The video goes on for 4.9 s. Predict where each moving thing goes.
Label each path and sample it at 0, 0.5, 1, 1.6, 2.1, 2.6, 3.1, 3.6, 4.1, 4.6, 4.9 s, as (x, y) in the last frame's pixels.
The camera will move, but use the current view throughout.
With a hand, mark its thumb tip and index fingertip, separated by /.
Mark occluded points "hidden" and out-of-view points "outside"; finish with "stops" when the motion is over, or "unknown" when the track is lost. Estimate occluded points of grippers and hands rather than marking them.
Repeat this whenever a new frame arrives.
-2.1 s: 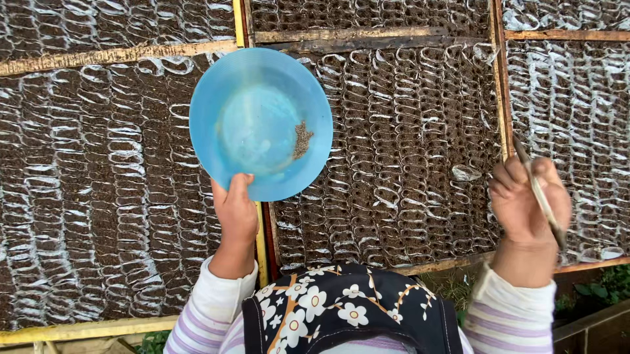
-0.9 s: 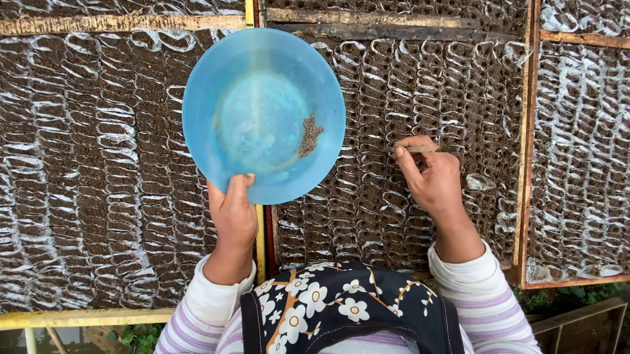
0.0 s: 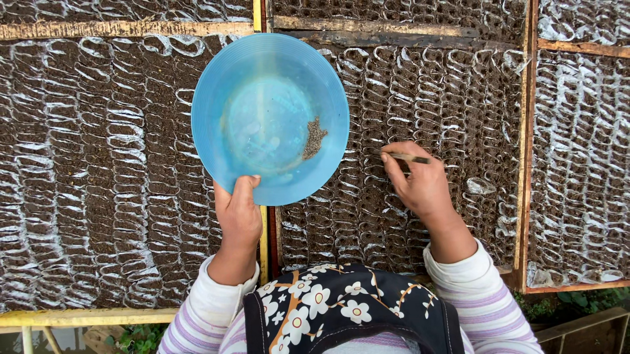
blue plastic bowl: (270, 119) (271, 119) (272, 120) (272, 120) (272, 119) (271, 119) (272, 118) (273, 123) (276, 124) (284, 129) (303, 135)
thin wooden stick: (404, 156) (408, 145) (405, 146) (404, 147) (414, 149) (412, 146) (403, 151) (386, 134) (407, 177) (535, 211) (542, 213)
left hand: (247, 183)/(229, 157) (249, 183)/(231, 156) (249, 184)/(232, 160) (254, 180)/(236, 154) (251, 180)/(234, 155) (251, 180)/(233, 154) (250, 181)/(230, 153) (252, 180)/(236, 154) (254, 182)/(239, 160) (248, 199)/(264, 185) (267, 189)/(275, 187)
right hand: (387, 155)/(383, 152) (390, 147)/(393, 148) (386, 149)/(388, 147) (385, 148)/(388, 145) (398, 149)/(399, 149) (395, 148)/(396, 146) (383, 152)/(385, 149) (379, 144)/(386, 143) (397, 177)/(388, 170) (531, 223)/(547, 201) (509, 188)/(517, 192)

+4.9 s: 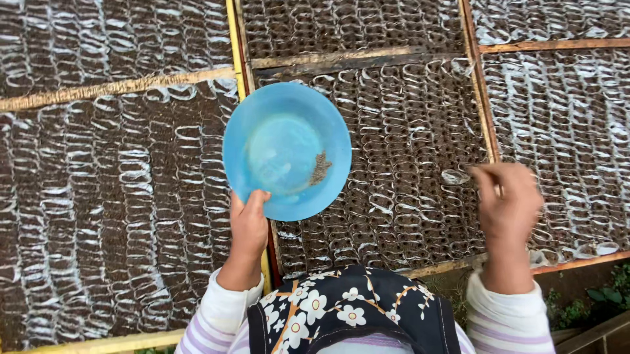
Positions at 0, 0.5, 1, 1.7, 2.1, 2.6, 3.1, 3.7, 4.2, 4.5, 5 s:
blue plastic bowl: (286, 150) (299, 159) (299, 158) (276, 146) (260, 143) (241, 142) (246, 140) (275, 144) (283, 145) (282, 143) (257, 140)
left hand: (261, 202)/(267, 200) (269, 200)/(270, 189) (272, 198)/(274, 184) (259, 195)/(259, 193) (249, 203)/(258, 195) (251, 201)/(256, 189) (252, 197)/(253, 181) (262, 196)/(259, 175) (263, 191)/(261, 180) (262, 186)/(264, 169) (253, 191)/(246, 171)
right hand: (472, 169)/(479, 171) (349, 161)/(329, 161) (339, 173)/(337, 167) (313, 145)/(314, 139) (361, 131)/(360, 127) (382, 153)/(381, 151) (350, 154)/(351, 153) (336, 144)/(332, 143) (316, 147)/(318, 146) (323, 144)/(324, 140) (350, 147)/(349, 143)

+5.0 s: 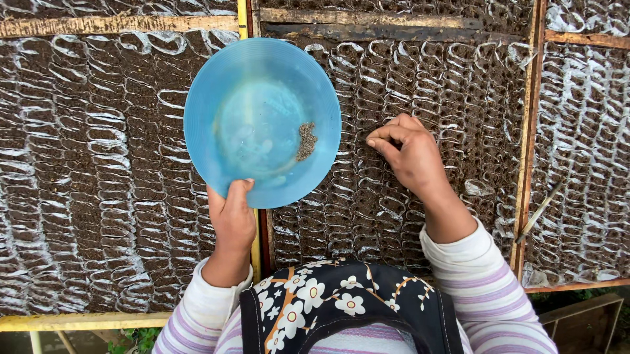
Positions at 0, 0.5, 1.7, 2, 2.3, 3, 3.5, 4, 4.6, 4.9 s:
blue plastic bowl: (263, 123) (261, 123) (262, 122) (273, 127) (283, 132) (280, 130) (254, 123) stops
left hand: (253, 184)/(246, 160) (243, 186)/(225, 160) (242, 187)/(225, 161) (249, 191)/(241, 164) (257, 192)/(254, 167) (257, 189)/(252, 172) (239, 191)/(221, 164) (237, 190)/(217, 164) (238, 189)/(215, 165) (241, 189)/(225, 164)
right hand: (372, 144)/(372, 139) (368, 141)/(369, 139) (371, 130)/(370, 130) (363, 130)/(363, 126) (328, 141)/(326, 134) (328, 132)/(334, 129) (375, 123)/(375, 122) (368, 121)/(368, 120) (369, 111)/(369, 112) (368, 111)/(370, 109)

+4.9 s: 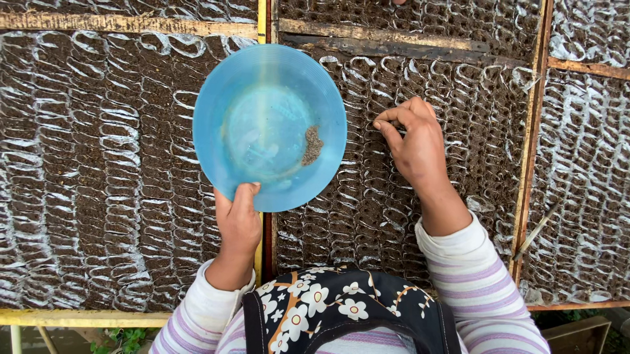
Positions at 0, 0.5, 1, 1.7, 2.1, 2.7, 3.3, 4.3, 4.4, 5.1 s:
blue plastic bowl: (270, 128) (291, 137) (289, 140) (270, 132) (272, 132) (284, 136) (277, 136) (269, 133) (278, 134) (285, 140)
left hand: (248, 192)/(234, 167) (264, 192)/(262, 174) (263, 187)/(261, 166) (254, 190)/(244, 165) (254, 189)/(241, 163) (265, 188)/(259, 176) (256, 202)/(262, 183) (250, 201)/(256, 187) (259, 199)/(257, 183) (267, 200)/(265, 184)
right hand: (378, 123)/(381, 122) (329, 142)/(330, 141) (324, 152)/(327, 149) (377, 117)/(378, 113) (378, 118)/(379, 113) (327, 134)/(327, 131) (351, 120)/(353, 116) (375, 112)/(375, 106) (347, 129)/(347, 122) (328, 133)/(331, 135)

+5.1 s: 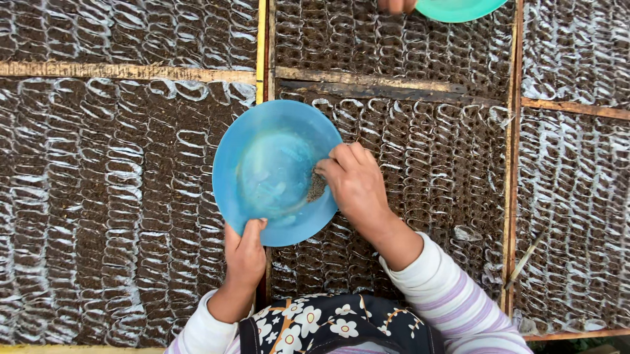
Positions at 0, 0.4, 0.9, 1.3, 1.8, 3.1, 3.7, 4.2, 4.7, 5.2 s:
left hand: (260, 230)/(259, 214) (259, 225)/(258, 210) (261, 225)/(258, 212) (260, 223)/(257, 210) (258, 218)/(254, 207) (263, 223)/(263, 231) (261, 221)/(260, 226) (262, 223)/(264, 233) (260, 219)/(259, 204) (260, 220)/(259, 204)
right hand: (317, 167)/(321, 169) (372, 136)/(375, 134) (371, 131)/(370, 130) (370, 130)/(370, 129) (325, 168)/(323, 161) (372, 128)/(374, 122) (369, 127)/(370, 121) (370, 117)/(370, 113) (331, 160)/(328, 156) (316, 166)/(322, 165)

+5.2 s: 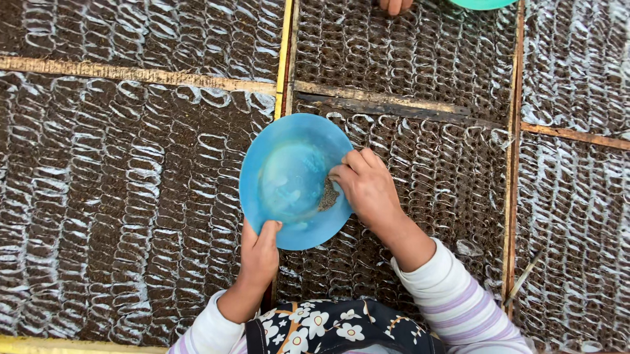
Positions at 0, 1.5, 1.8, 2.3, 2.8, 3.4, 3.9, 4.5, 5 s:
blue plastic bowl: (297, 182) (297, 183) (282, 178) (286, 177) (282, 174) (284, 177) (286, 178) (304, 185) (305, 184)
thin wooden stick: (525, 275) (525, 275) (525, 275) (552, 286) (461, 143) (417, 118) (501, 119) (537, 245) (537, 245)
left hand: (274, 223)/(274, 208) (277, 230)/(276, 233) (262, 235)/(268, 227) (259, 235)/(270, 225) (254, 236)/(267, 225) (262, 229)/(268, 232) (270, 228)/(270, 233) (279, 229)/(277, 236) (276, 226)/(280, 219)
right hand: (331, 175)/(335, 174) (403, 196)/(393, 189) (568, 253)/(575, 255) (539, 279)/(561, 283) (442, 143)/(455, 136) (406, 125)/(412, 117) (481, 131)/(490, 119) (431, 183)/(443, 183) (334, 183)/(334, 180)

